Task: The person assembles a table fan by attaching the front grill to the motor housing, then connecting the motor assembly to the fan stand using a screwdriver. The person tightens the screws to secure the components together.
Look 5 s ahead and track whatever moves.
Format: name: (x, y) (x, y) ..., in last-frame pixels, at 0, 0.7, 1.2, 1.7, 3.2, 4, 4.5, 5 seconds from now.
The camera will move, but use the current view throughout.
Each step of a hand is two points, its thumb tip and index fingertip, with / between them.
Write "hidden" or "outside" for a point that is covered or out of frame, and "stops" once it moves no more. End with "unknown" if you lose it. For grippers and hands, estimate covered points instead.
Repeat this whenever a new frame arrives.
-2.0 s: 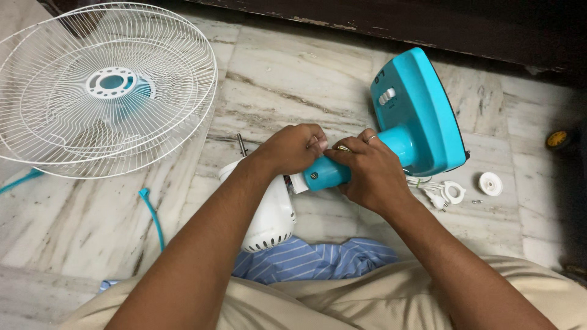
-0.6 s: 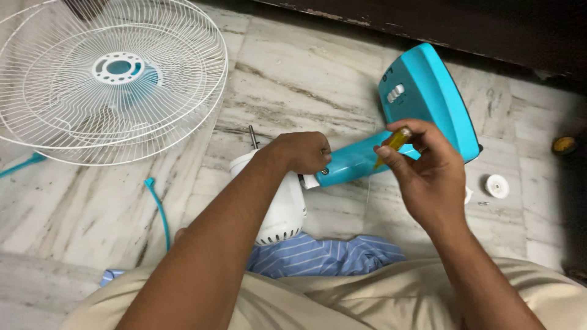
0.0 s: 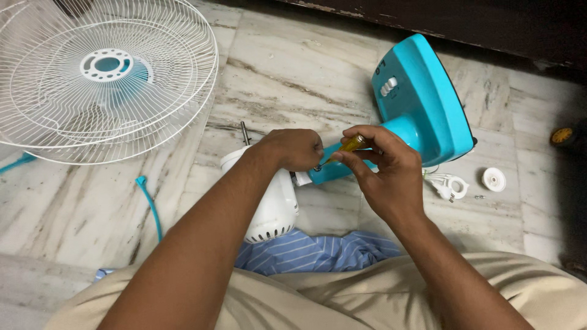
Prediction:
yellow screwdriver: (343, 150) (328, 148) (327, 149) (325, 149) stops
right hand: (339, 156)/(345, 134) (326, 159)/(329, 130) (325, 157)/(321, 132) (324, 157)/(319, 134) (326, 159)/(321, 138) (331, 157)/(322, 136) (336, 153)/(323, 134) (324, 161)/(321, 139)

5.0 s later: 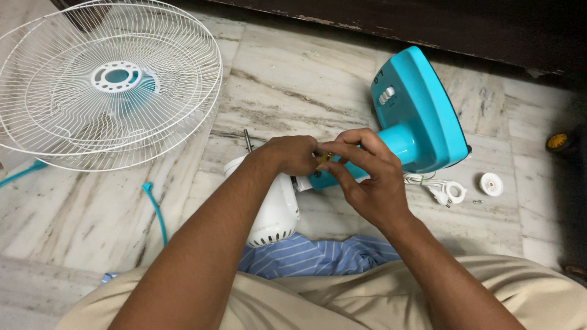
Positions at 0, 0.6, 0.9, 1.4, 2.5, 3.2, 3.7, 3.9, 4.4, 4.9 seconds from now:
teal fan stand with white motor: (392, 141) (392, 141) (392, 141) (393, 141) (392, 142) (392, 142) (392, 142) (392, 142) (392, 142) (353, 166)
yellow screwdriver: (324, 159) (325, 157) (324, 160) (326, 158) (323, 160) (321, 161) (323, 160) (322, 161) (321, 161) (342, 147)
left hand: (321, 169)/(318, 161) (323, 168)/(318, 162) (317, 169)/(318, 163) (321, 168)/(320, 160) (284, 168)/(292, 156) (301, 172)/(313, 157) (312, 177)/(320, 164) (315, 179)/(319, 163) (312, 179)/(319, 161) (308, 161)/(315, 155)
right hand: (324, 167)/(321, 145) (329, 165)/(321, 142) (330, 162)/(321, 141) (330, 161)/(321, 142) (322, 164)/(321, 145) (332, 159)/(323, 143) (325, 164)/(322, 146) (331, 161)/(325, 141) (333, 159)/(324, 141) (350, 141)/(351, 120)

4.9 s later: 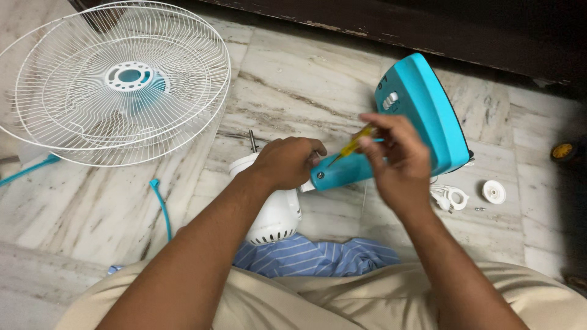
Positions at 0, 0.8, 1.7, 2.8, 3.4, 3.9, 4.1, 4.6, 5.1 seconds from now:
teal fan stand with white motor: (360, 167) (378, 155) (379, 147) (378, 151) stops
yellow screwdriver: (350, 147) (340, 221) (342, 229) stops
left hand: (315, 162)/(321, 156) (328, 175)/(313, 164) (319, 153)/(310, 148) (300, 184)/(304, 161) (297, 192)/(315, 144) (310, 189)/(318, 148) (310, 176)/(315, 154) (310, 175)/(317, 163) (310, 176)/(317, 163)
right hand: (357, 142)/(359, 122) (347, 227)/(338, 221) (335, 207)/(312, 167) (325, 189)/(322, 183) (334, 181)/(328, 173) (340, 154)/(322, 165) stops

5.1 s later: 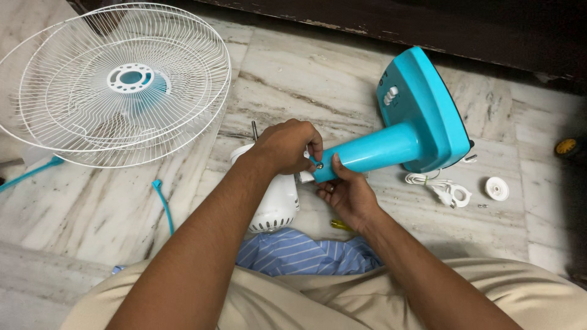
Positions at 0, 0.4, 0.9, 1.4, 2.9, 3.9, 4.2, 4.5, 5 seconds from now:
teal fan stand with white motor: (378, 149) (378, 149) (378, 149) (376, 151) (377, 149) (370, 149) (374, 148) (402, 160) (402, 160)
long metal bolt: (319, 166) (319, 165) (319, 165) (318, 167) hidden hidden hidden (338, 129) (318, 136)
left hand: (309, 173)/(316, 161) (311, 173)/(316, 160) (311, 173)/(315, 160) (310, 173)/(314, 163) (316, 175)/(310, 162) (318, 171)/(315, 161) (326, 162)/(323, 153) (341, 133)/(341, 120) (307, 135)/(306, 124)
right hand: (338, 154)/(324, 164) (330, 157)/(325, 164) (333, 156)/(324, 168) (335, 150)/(323, 176) (331, 157)/(327, 176) (375, 201)/(366, 187) (362, 199)/(360, 187) (369, 192)/(365, 189) (372, 188)/(373, 187)

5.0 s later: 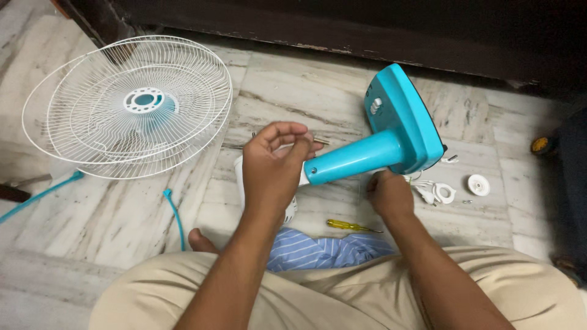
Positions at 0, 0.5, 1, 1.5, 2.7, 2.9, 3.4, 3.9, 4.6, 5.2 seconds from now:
long metal bolt: (316, 140) (335, 145) (336, 144) (353, 150) (366, 159) (368, 158) (364, 157) stops
small metal nut: hidden hidden hidden (387, 168) (376, 162) (377, 160) (375, 161) stops
left hand: (306, 140)/(306, 131) (331, 139)/(334, 135) (330, 137)/(333, 134) (347, 144)/(351, 138) (363, 153)/(361, 153) (361, 160)/(363, 150) (357, 146)/(359, 144) (361, 163)/(361, 148) (350, 158)/(354, 154) (353, 161)/(349, 146)
right hand: (370, 189)/(372, 188) (373, 190)/(371, 190) (381, 189)/(379, 185) (386, 175)/(383, 163) (373, 167)/(374, 155) (373, 167)/(375, 156) (372, 166)/(374, 156) (373, 164)/(376, 153) (369, 168)/(374, 151) (370, 166)/(368, 158)

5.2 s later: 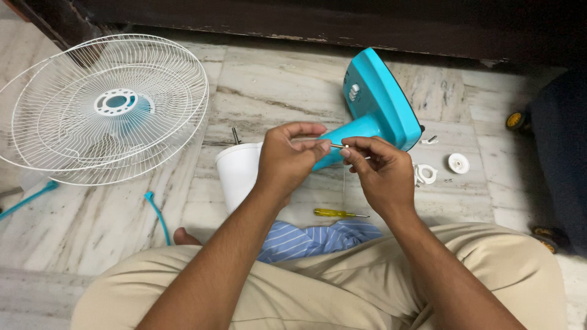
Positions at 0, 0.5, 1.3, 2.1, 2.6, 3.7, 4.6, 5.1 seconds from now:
small metal nut: (346, 147) (341, 143) (336, 140) (338, 142) (337, 146) (328, 146) (337, 148) (342, 149)
left hand: (328, 148)/(323, 133) (329, 137)/(332, 147) (326, 134)/(330, 145) (327, 134)/(334, 151) (328, 134)/(332, 155) (325, 132)/(326, 154) (335, 143)/(337, 150) (331, 134)/(332, 152)
right hand: (344, 152)/(343, 144) (339, 155)/(341, 138) (333, 162)/(334, 148) (334, 161)/(337, 139) (333, 164)/(333, 140) (330, 166)/(329, 146) (338, 155)/(339, 150) (339, 155)/(341, 150)

